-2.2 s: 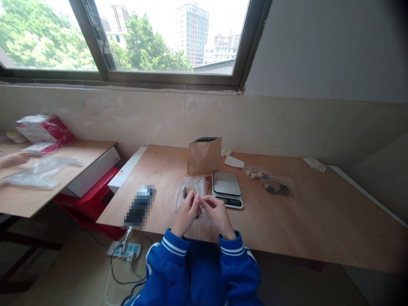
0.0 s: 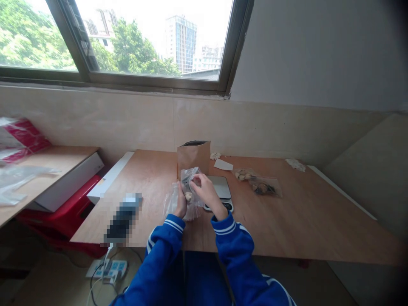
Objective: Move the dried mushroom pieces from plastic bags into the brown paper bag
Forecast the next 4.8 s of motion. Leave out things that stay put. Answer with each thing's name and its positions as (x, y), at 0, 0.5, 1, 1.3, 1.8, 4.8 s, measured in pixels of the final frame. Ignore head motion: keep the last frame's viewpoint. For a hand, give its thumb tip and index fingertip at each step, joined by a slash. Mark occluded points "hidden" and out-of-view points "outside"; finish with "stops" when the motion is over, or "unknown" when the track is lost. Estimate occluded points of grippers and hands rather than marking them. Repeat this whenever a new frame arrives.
dark dried mushroom piece: hidden (189, 184) (189, 187) (203, 155) (193, 144) hidden
handful of pale and dark mushroom pieces: (189, 196) (187, 196) (185, 197) (185, 196) (184, 196) (202, 135)
right hand: (192, 182)/(191, 179) (181, 189)/(184, 180) (189, 189)/(184, 188) (203, 156)/(198, 151) (198, 144)/(192, 146) (198, 137)/(200, 132)

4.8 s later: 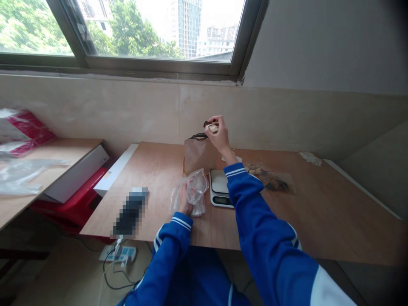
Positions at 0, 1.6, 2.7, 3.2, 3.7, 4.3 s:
clear zip bag with a small portion of mushrooms: hidden (199, 191) (195, 196) (188, 198) (190, 204) (194, 200)
right hand: (208, 129)/(210, 124) (204, 166)/(207, 164) (264, 184)/(276, 179) (269, 186)/(278, 180) stops

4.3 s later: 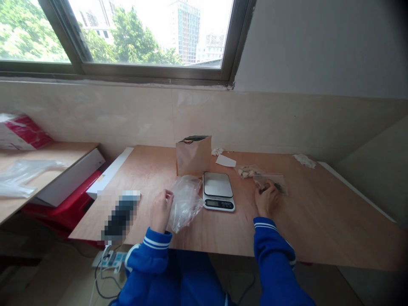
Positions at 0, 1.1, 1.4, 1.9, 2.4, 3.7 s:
clear zip bag with a small portion of mushrooms: (185, 202) (187, 195) (187, 197) (182, 198) (176, 198) (176, 198)
clear zip bag for dark and tan mushrooms: (271, 185) (270, 184) (270, 185) (269, 185) (235, 205) (196, 204)
left hand: (172, 195)/(172, 195) (184, 200)/(181, 185) (179, 188)/(176, 179) (190, 196)/(191, 186) (209, 202)/(206, 183) (199, 193)/(197, 205)
right hand: (259, 189)/(269, 183) (259, 188)/(269, 183) (258, 188)/(269, 184) (265, 187)/(271, 184) (255, 193)/(248, 197) (201, 198)/(195, 201)

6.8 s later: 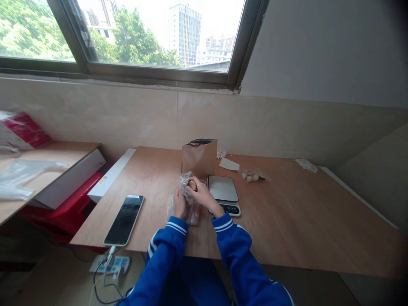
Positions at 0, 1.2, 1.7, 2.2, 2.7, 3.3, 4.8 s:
handful of dark and tan mushroom pieces: (192, 185) (210, 133) (208, 136) (211, 139) (211, 136) (207, 141) hidden
right hand: (188, 187)/(186, 182) (207, 127)/(208, 124) (204, 137)/(203, 133) (207, 136)/(207, 135) (210, 130)/(210, 130) (203, 135)/(205, 136) (206, 196)/(201, 199)

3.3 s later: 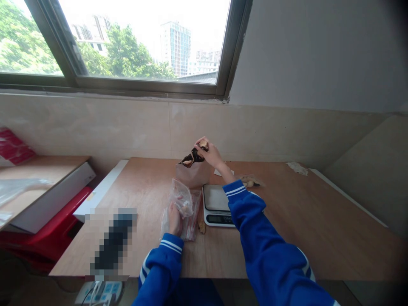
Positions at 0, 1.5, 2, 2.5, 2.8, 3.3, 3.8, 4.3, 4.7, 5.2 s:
clear zip bag for dark and tan mushrooms: (182, 200) (184, 200) (184, 201) (181, 203) (183, 202) (183, 206) (184, 207) (184, 202) (184, 202) (198, 208)
long tan mushroom slice: (201, 226) (201, 226) (201, 230) (198, 146) hidden hidden hidden hidden hidden hidden
small dried mushroom fragment: hidden hidden hidden hidden hidden hidden (189, 211) (201, 147) hidden hidden
left hand: (180, 198)/(182, 198) (178, 199)/(182, 199) (176, 201)/(180, 201) (173, 202)/(178, 201) (172, 201)/(179, 200) (174, 200)/(177, 200) (174, 201)/(181, 203) (171, 201)/(178, 205) (173, 200)/(180, 202) (186, 198)/(190, 204)
right hand: (196, 145)/(198, 146) (201, 209)/(196, 212) (206, 233)/(195, 230) (198, 143)/(193, 143) (204, 159)/(196, 157) (180, 218)/(182, 217) (187, 215)/(187, 216) (200, 146)/(200, 146) (201, 164)/(198, 163) (210, 184)/(206, 184)

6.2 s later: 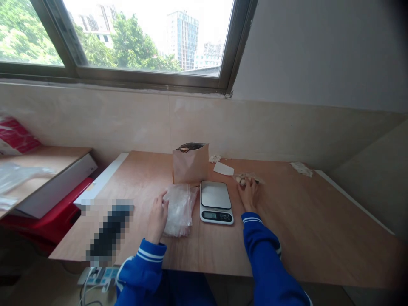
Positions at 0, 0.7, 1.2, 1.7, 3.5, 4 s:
clear zip bag for dark and tan mushrooms: (178, 209) (177, 209) (169, 216) (169, 216) hidden hidden
clear zip bag of pale mushrooms: (248, 181) (255, 199) (200, 242) (182, 236) (181, 204) (177, 205)
pale dried mushroom pieces: hidden hidden (205, 226) hidden (185, 203) (179, 204)
left hand: (167, 201)/(167, 192) (187, 213)/(187, 200) (197, 222)/(196, 228) (188, 219)/(193, 220) (178, 195)/(186, 195) (179, 193)/(187, 199)
right hand: (240, 184)/(244, 178) (262, 200)/(260, 199) (223, 214)/(229, 207) (192, 225)/(191, 226) (180, 203)/(180, 188) (181, 205)/(174, 195)

